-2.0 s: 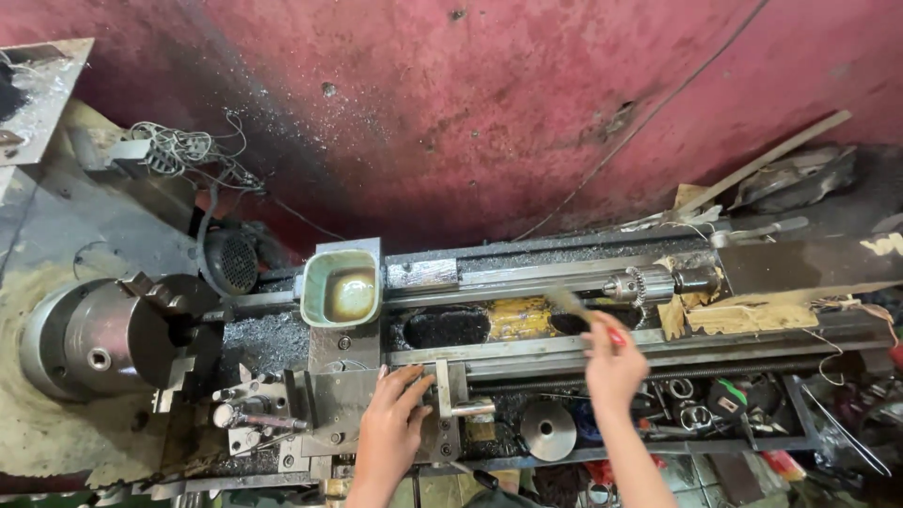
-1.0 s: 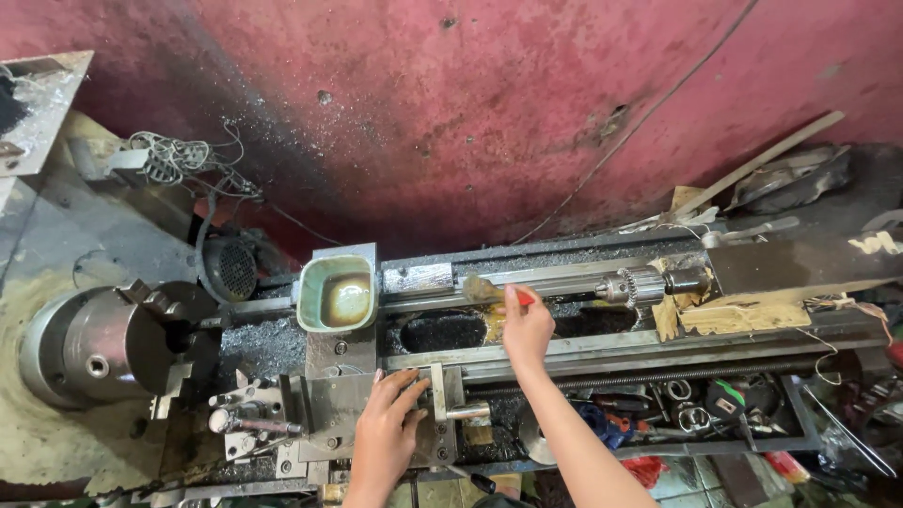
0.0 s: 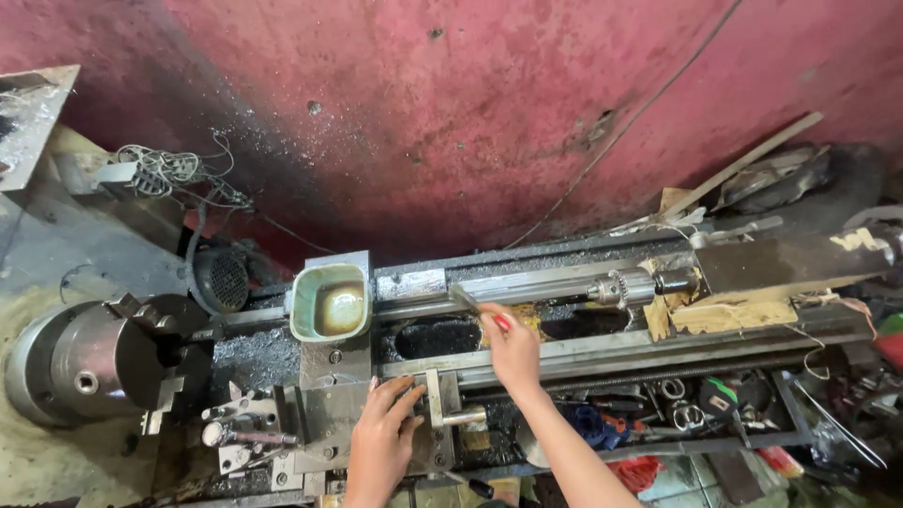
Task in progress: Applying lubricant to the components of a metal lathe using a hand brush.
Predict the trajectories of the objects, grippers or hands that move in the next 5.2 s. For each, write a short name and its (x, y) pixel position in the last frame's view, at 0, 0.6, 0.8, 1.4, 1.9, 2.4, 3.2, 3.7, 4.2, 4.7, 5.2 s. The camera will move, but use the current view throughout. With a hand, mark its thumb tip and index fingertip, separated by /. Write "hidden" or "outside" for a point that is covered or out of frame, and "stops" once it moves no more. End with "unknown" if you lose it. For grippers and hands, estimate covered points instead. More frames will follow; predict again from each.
paint brush with red-tipped yellow handle: (478, 308) (549, 328) (581, 348) (704, 330) (707, 319) (713, 311) (722, 319) (723, 317) (718, 315) (739, 319) (720, 308)
left hand: (412, 416)/(421, 387) (414, 417)/(422, 386) (414, 416)/(422, 387) (412, 403)/(387, 357) (608, 319)/(587, 280) (632, 298)/(609, 271) (630, 317)/(620, 270) (632, 295)/(610, 275) (641, 311)/(619, 269) (641, 305)/(614, 268) (647, 311)/(617, 265)
right hand: (486, 318)/(477, 309) (561, 339)/(559, 327) (594, 363)/(593, 348) (740, 339)/(730, 329) (724, 318)/(714, 315) (736, 311)/(722, 305) (745, 321)/(737, 313) (747, 322)/(737, 314) (740, 315)/(726, 309) (761, 321)/(748, 313) (742, 310)/(728, 302)

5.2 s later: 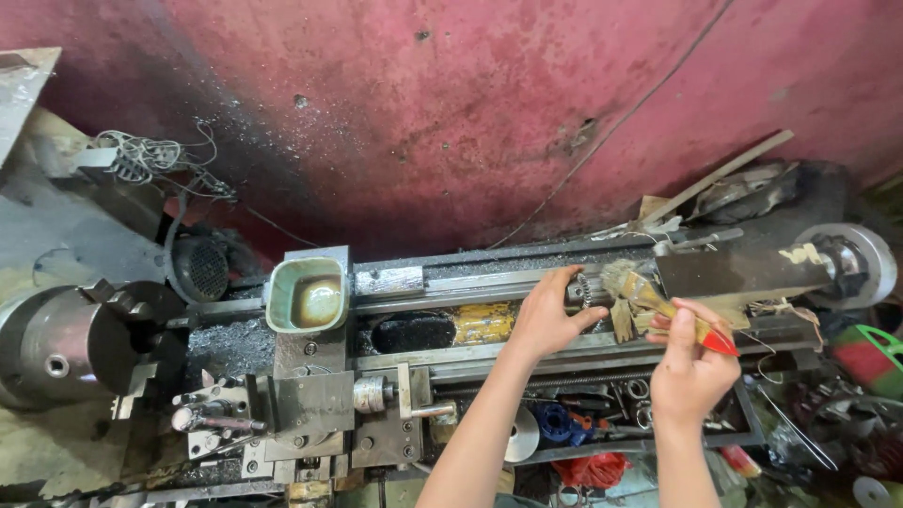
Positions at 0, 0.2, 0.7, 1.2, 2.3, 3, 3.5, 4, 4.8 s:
left hand: (606, 311)/(582, 267) (599, 307)/(581, 268) (599, 285)/(577, 281) (601, 306)/(583, 269) (598, 310)/(579, 271) (600, 296)/(575, 273) (597, 311)/(583, 271) (597, 304)/(577, 272) (600, 295)/(576, 277)
right hand: (686, 312)/(676, 305) (681, 319)/(673, 311) (679, 323)/(671, 314) (690, 307)/(686, 302) (692, 299)/(679, 294) (693, 302)/(683, 298) (695, 308)/(683, 303) (695, 304)/(689, 300) (703, 301)/(691, 300)

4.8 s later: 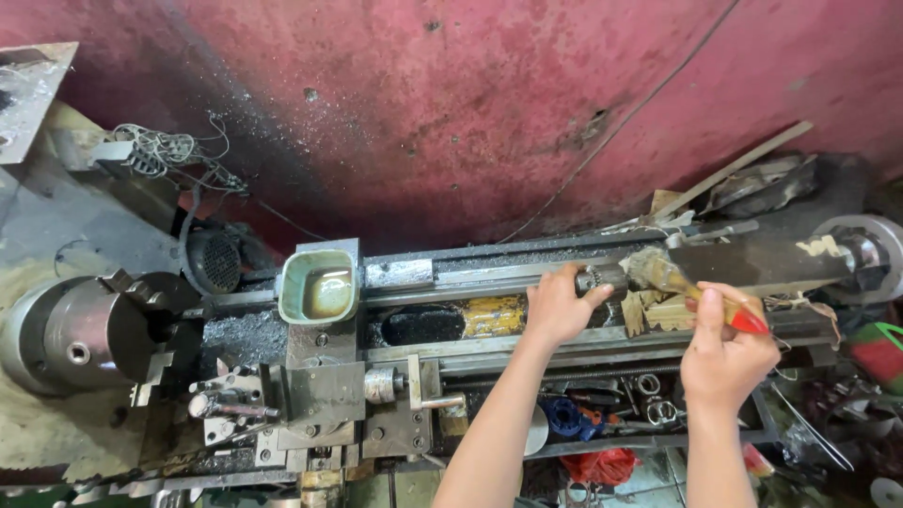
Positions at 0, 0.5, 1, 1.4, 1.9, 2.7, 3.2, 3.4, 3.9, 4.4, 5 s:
paint brush with red-tipped yellow handle: (697, 294) (682, 297) (679, 310) (705, 314) (697, 320) (701, 317) (700, 310) (684, 300) (681, 302) (704, 301) (674, 306)
left hand: (611, 287)/(586, 269) (611, 288)/(586, 269) (611, 288)/(590, 267) (610, 285)/(590, 268) (611, 288)/(590, 267) (610, 287)/(586, 274) (622, 304)/(593, 254) (615, 292)/(591, 264) (599, 310)/(600, 271) (616, 301)/(598, 267) (613, 301)/(587, 249)
right hand: (717, 291)/(704, 290) (693, 293)/(685, 292) (688, 313)/(683, 311) (716, 319)/(712, 314) (710, 319)/(701, 315) (712, 313)/(704, 306) (717, 308)/(704, 302) (697, 296)/(686, 292) (697, 296)/(685, 297) (726, 296)/(714, 294) (692, 303)/(682, 301)

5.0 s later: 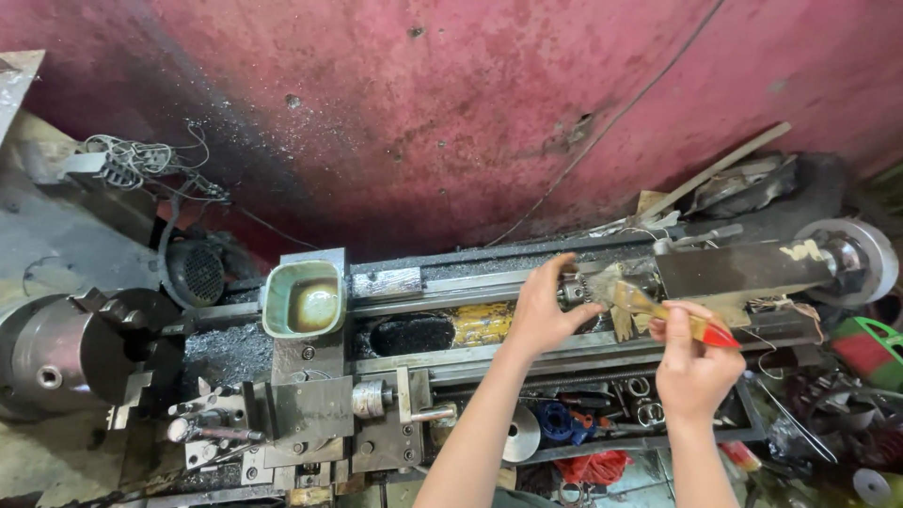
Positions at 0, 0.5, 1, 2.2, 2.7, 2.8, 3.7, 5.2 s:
paint brush with red-tipped yellow handle: (662, 313) (675, 305) (691, 310) (685, 324) (663, 324) (665, 321) (682, 312) (681, 306)
left hand: (601, 308)/(574, 255) (593, 313)/(581, 269) (591, 308)/(574, 278) (589, 315)/(576, 274) (591, 291)/(572, 280) (590, 293)/(576, 283) (589, 317)/(583, 276) (596, 303)/(575, 279)
right hand: (679, 310)/(669, 308) (690, 295)/(683, 298) (712, 304)/(703, 304) (691, 318)/(686, 312) (670, 321)/(662, 316) (676, 320)/(670, 314) (689, 308)/(685, 306) (689, 302)/(684, 300)

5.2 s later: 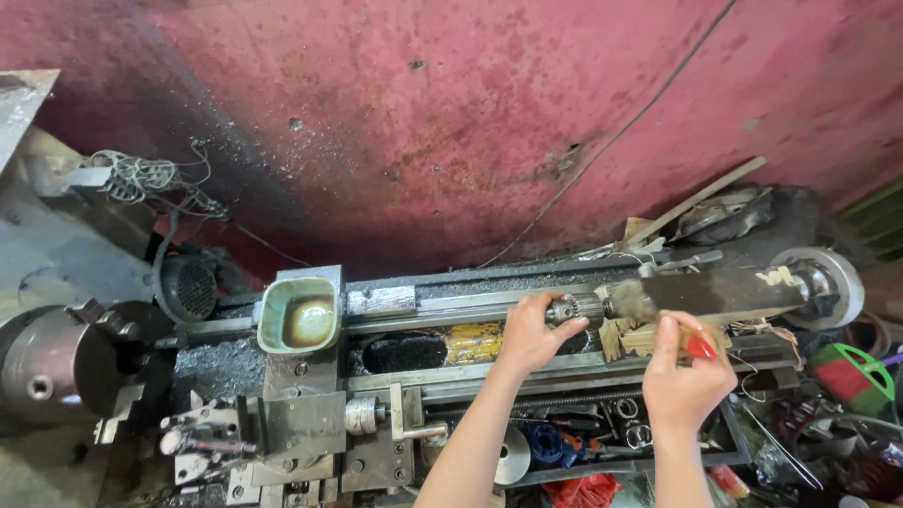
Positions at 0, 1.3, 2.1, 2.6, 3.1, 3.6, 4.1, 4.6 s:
paint brush with red-tipped yellow handle: (665, 323) (616, 323) (656, 321) (660, 346) (661, 342) (651, 339) (634, 330) (642, 336)
right hand: (672, 319)/(668, 317) (622, 319)/(614, 318) (667, 316)/(661, 315) (669, 335)/(663, 338) (669, 338)/(666, 334) (652, 336)/(648, 331) (640, 330)/(636, 324) (649, 333)/(645, 328)

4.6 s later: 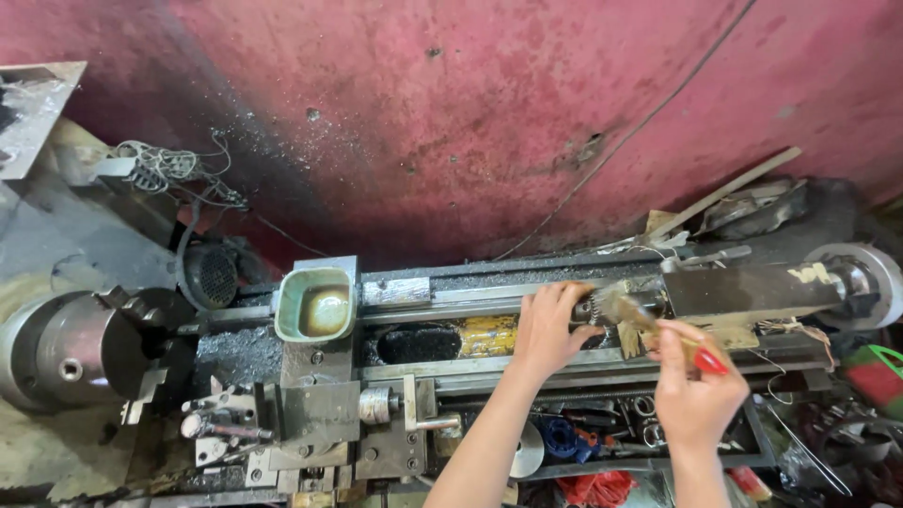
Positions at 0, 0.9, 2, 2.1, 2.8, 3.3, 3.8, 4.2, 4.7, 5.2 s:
paint brush with red-tipped yellow handle: (662, 333) (661, 328) (670, 329) (676, 327) (679, 327) (680, 318) (699, 331) (700, 333) (680, 336) (687, 326)
left hand: (601, 331)/(589, 286) (600, 329)/(591, 286) (610, 327)/(590, 286) (610, 326)/(590, 286) (608, 327)/(589, 286) (610, 319)/(591, 286) (608, 302)/(581, 296) (610, 320)/(587, 285) (604, 319)/(589, 287) (603, 304)/(584, 293)
right hand: (670, 331)/(666, 325) (672, 327)/(667, 323) (679, 329)/(669, 322) (685, 323)/(676, 321) (693, 326)/(681, 320) (690, 316)/(684, 314) (715, 330)/(708, 324) (715, 331)/(706, 326) (684, 337)/(678, 331) (697, 324)/(691, 322)

